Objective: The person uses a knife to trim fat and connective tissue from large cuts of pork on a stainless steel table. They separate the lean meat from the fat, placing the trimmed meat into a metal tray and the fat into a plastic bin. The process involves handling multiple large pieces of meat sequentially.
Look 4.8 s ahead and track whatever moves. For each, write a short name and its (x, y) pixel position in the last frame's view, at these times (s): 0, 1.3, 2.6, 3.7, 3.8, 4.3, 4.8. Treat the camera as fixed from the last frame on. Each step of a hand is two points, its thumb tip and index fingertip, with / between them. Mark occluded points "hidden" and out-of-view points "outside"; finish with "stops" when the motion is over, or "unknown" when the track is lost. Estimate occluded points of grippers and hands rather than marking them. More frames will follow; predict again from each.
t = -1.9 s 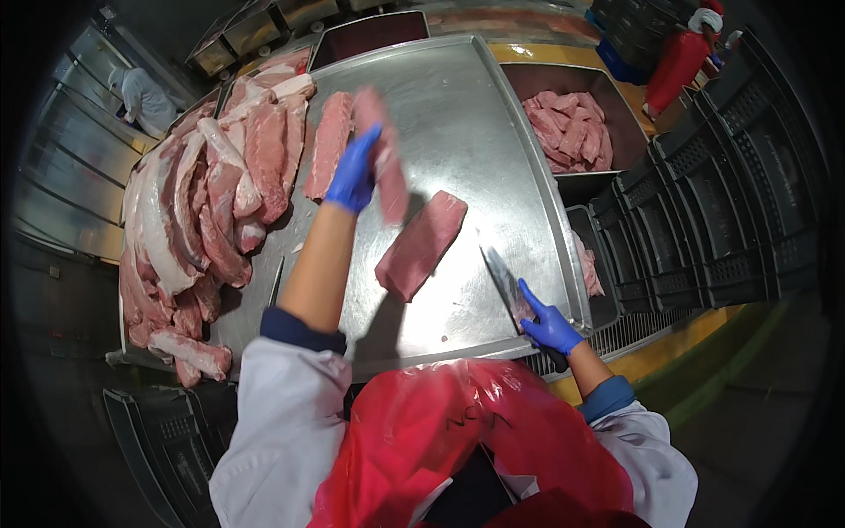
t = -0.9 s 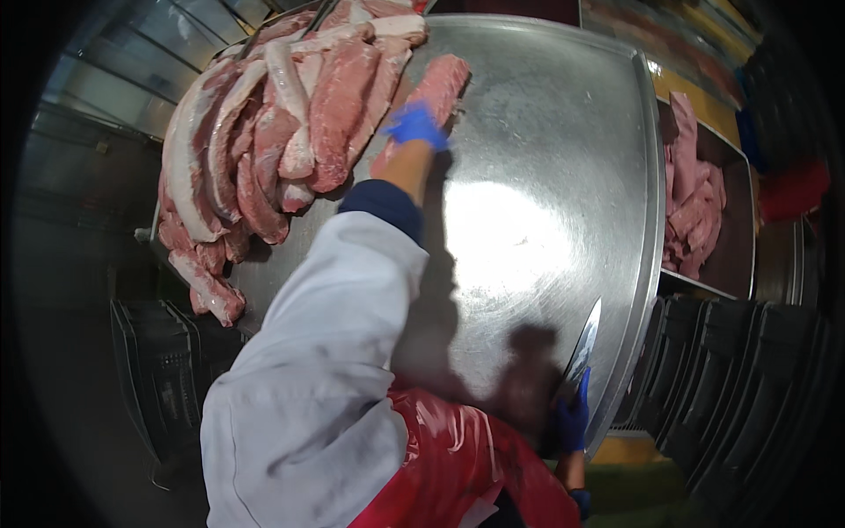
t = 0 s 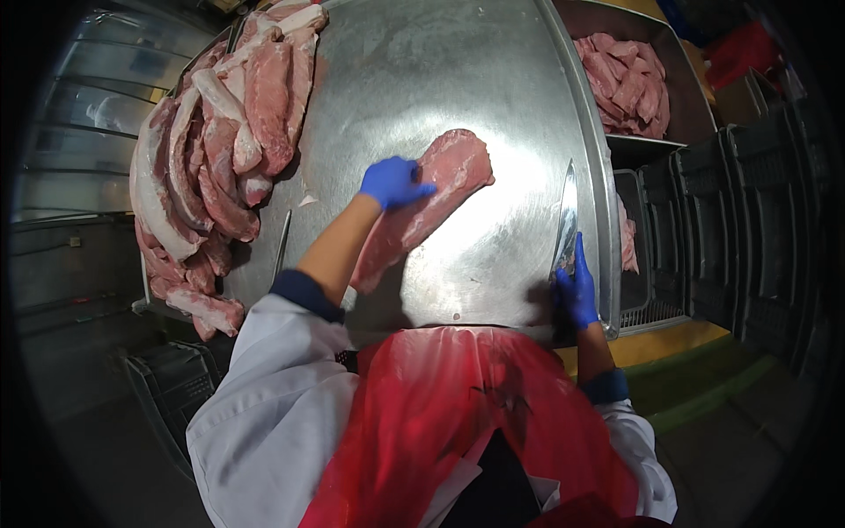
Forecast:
large black-handled knife: (565, 244) (463, 188) (482, 278) (402, 258) (397, 261) (402, 318) (365, 222)
long pork loin: (420, 209) (416, 246) (379, 244) (379, 244) (379, 244) (379, 244) (358, 235)
long pink meat strip: hidden hidden (359, 192) (359, 232) (343, 242) (283, 292) (240, 396)
left hand: (431, 187)/(418, 162) (449, 155)/(448, 154) (341, 166)/(338, 160) (350, 211)/(352, 195) (339, 208)/(339, 193) (249, 241)/(239, 223) (210, 450)/(197, 445)
right hand: (559, 273)/(580, 235) (467, 209)/(470, 166) (495, 284)/(474, 244) (413, 267)/(392, 232) (414, 276)/(393, 241) (411, 325)/(381, 293) (386, 240)/(358, 210)

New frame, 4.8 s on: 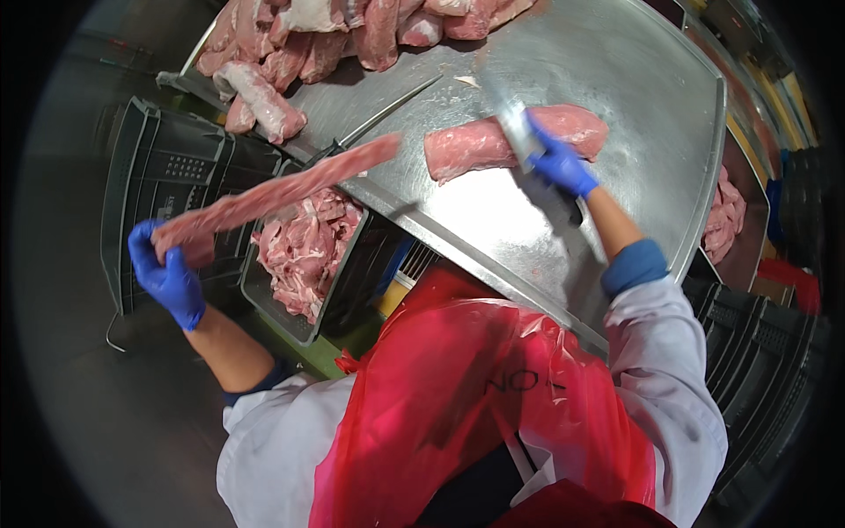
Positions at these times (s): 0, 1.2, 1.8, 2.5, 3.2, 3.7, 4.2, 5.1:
large black-handled knife: (522, 136) (537, 121) (544, 124) (561, 130) (589, 205) (575, 223) (608, 209) (569, 288)
long pork loin: (512, 140) (559, 196) (571, 194) (571, 194) (571, 194) (571, 194) (569, 197) (546, 202)
left hand: (179, 239)/(166, 222) (415, 196)/(413, 175) (374, 212)/(370, 195) (398, 195)/(399, 180) (404, 206)/(405, 193) (461, 197)/(462, 185) (553, 192)/(547, 195) (529, 186)/(522, 193)
right hand: (529, 163)/(521, 122) (553, 143)/(540, 105) (573, 146)/(551, 116) (587, 155)/(567, 118) (606, 238)/(597, 193) (586, 254)/(583, 208) (607, 238)/(620, 198) (585, 341)/(584, 295)

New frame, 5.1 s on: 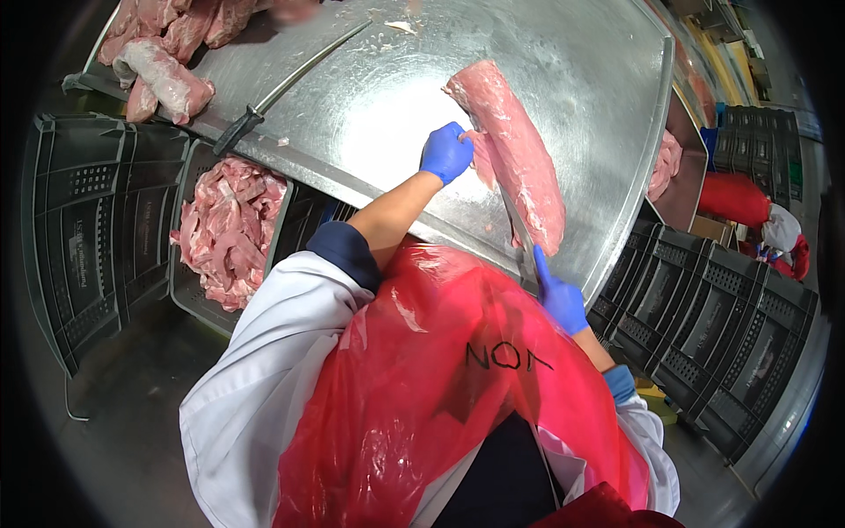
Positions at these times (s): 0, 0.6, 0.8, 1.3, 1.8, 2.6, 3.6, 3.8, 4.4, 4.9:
large black-handled knife: (523, 240) (522, 248) (500, 174) (503, 194) (562, 221) (535, 153) (479, 176) (446, 120) (428, 174) (479, 142)
small meat scrap with sinew: (482, 158) (462, 158) (468, 161) (432, 160) (332, 210) (408, 204) (426, 196) (422, 192) (390, 109) (659, 195)
left hand: (471, 137)/(462, 144) (455, 147)/(452, 152) (474, 151)/(469, 152) (442, 162)/(440, 164) (241, 227)/(243, 232) (444, 139)/(446, 149) (448, 137)/(450, 149) (445, 138)/(445, 149) (401, 85)/(395, 97) (717, 296)/(707, 288)
right hand: (546, 292)/(540, 247) (543, 287)/(541, 248) (516, 208)/(511, 165) (526, 220)/(509, 177) (574, 248)/(571, 204) (544, 188)/(544, 144) (498, 195)/(489, 159) (469, 165)/(462, 124) (436, 195)/(431, 148) (494, 220)/(494, 178)

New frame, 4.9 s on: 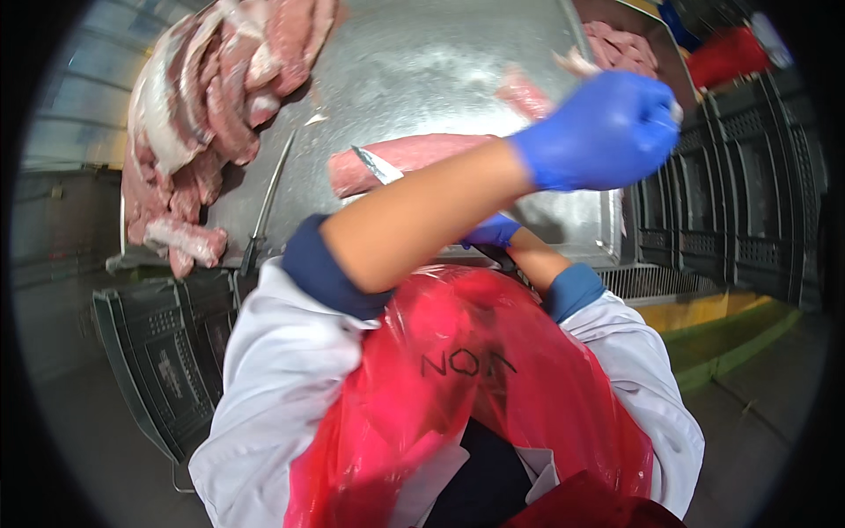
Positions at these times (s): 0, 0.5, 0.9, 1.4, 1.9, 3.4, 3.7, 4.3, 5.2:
large black-handled knife: (389, 174) (588, 240) (553, 164) (463, 133) (455, 159) (559, 212) (601, 247) (615, 231) (550, 149)
long pork loin: (416, 158) (420, 167) (436, 133) (432, 122) (432, 127) (429, 123) (434, 140) (462, 150) (461, 137)
left hand: (668, 133)/(654, 134) (392, 142)/(372, 135) (397, 138)/(383, 142) (418, 132)/(413, 137) (409, 137)/(408, 141) (443, 155)/(405, 120) (435, 156)/(447, 161) (511, 177)/(508, 167) (519, 130)/(513, 134)
right hand: (442, 225)/(427, 191) (582, 248)/(590, 208) (559, 194)/(563, 150) (455, 150)/(469, 114) (470, 170)/(446, 139) (566, 234)/(562, 187) (598, 274)/(608, 236) (611, 262)/(624, 226) (547, 158)/(559, 127)

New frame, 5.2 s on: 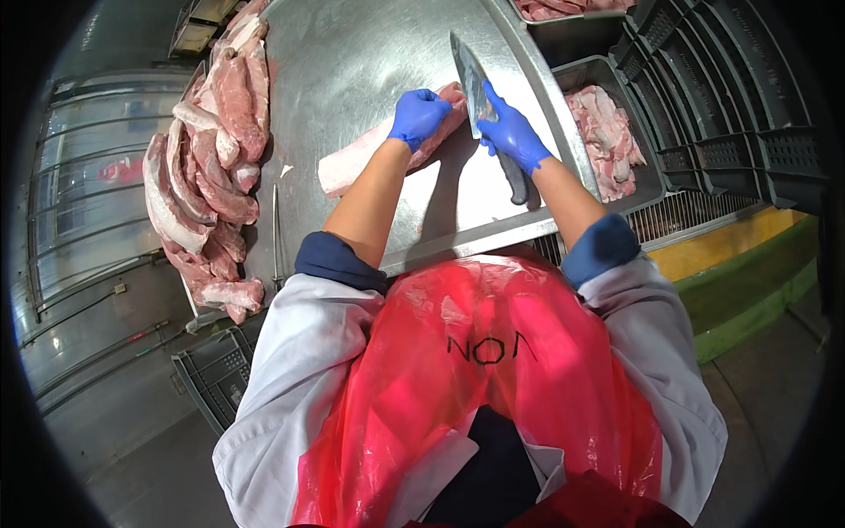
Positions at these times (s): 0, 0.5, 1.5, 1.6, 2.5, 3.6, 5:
large black-handled knife: (485, 112) (476, 145) (437, 100) (455, 149) (397, 151) (374, 219) (342, 200)
long white fat strip: hidden hidden (441, 81) (435, 96) (391, 128) (351, 168) (324, 74)
left hand: (446, 106)/(445, 112) (442, 102)/(435, 109) (448, 83)/(447, 88) (449, 89)/(449, 94) (430, 106)/(427, 113) (380, 136)/(376, 137) outside
right hand: (481, 125)/(487, 83) (478, 158)/(469, 112) (461, 150)/(457, 146) (455, 169)/(454, 165) (391, 165)/(397, 132) (374, 232)/(371, 189) (347, 217)/(336, 176)

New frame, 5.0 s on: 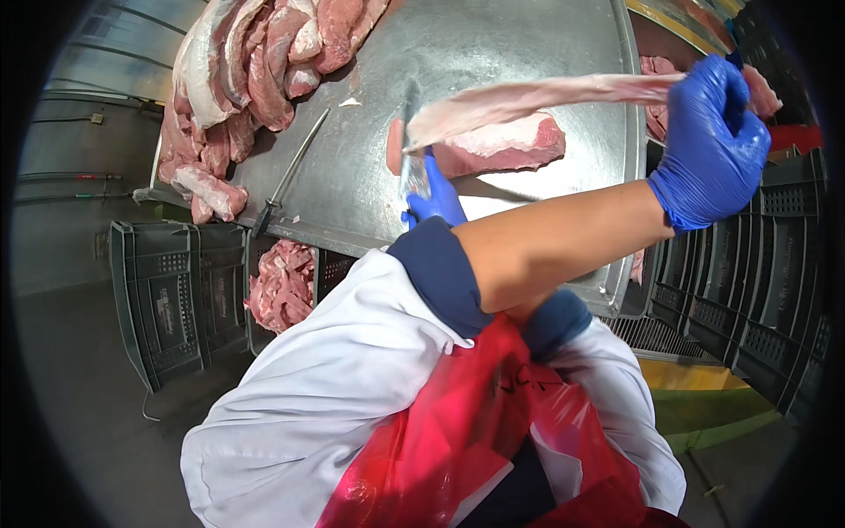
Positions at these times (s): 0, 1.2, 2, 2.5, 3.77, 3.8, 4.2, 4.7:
large black-handled knife: (413, 172) (571, 160) (532, 226) (599, 202) (512, 183) (512, 172) (495, 166) (463, 186)
thin fatty pork strip: hidden hidden hidden hidden (528, 106) (531, 108) (527, 111) (500, 109)
left hand: (752, 129)/(751, 125) (475, 144)/(476, 128) (486, 128)/(489, 122) (534, 122)/(518, 125) (551, 104)/(535, 105) (555, 106)/(539, 107) (554, 97)/(539, 103) (543, 69)/(526, 80)
right hand: (407, 191)/(421, 146) (564, 169)/(588, 142) (528, 250)/(549, 212) (587, 215)/(617, 190) (510, 190)/(519, 151) (510, 181)/(519, 146) (494, 164)/(510, 126) (461, 201)/(481, 162)

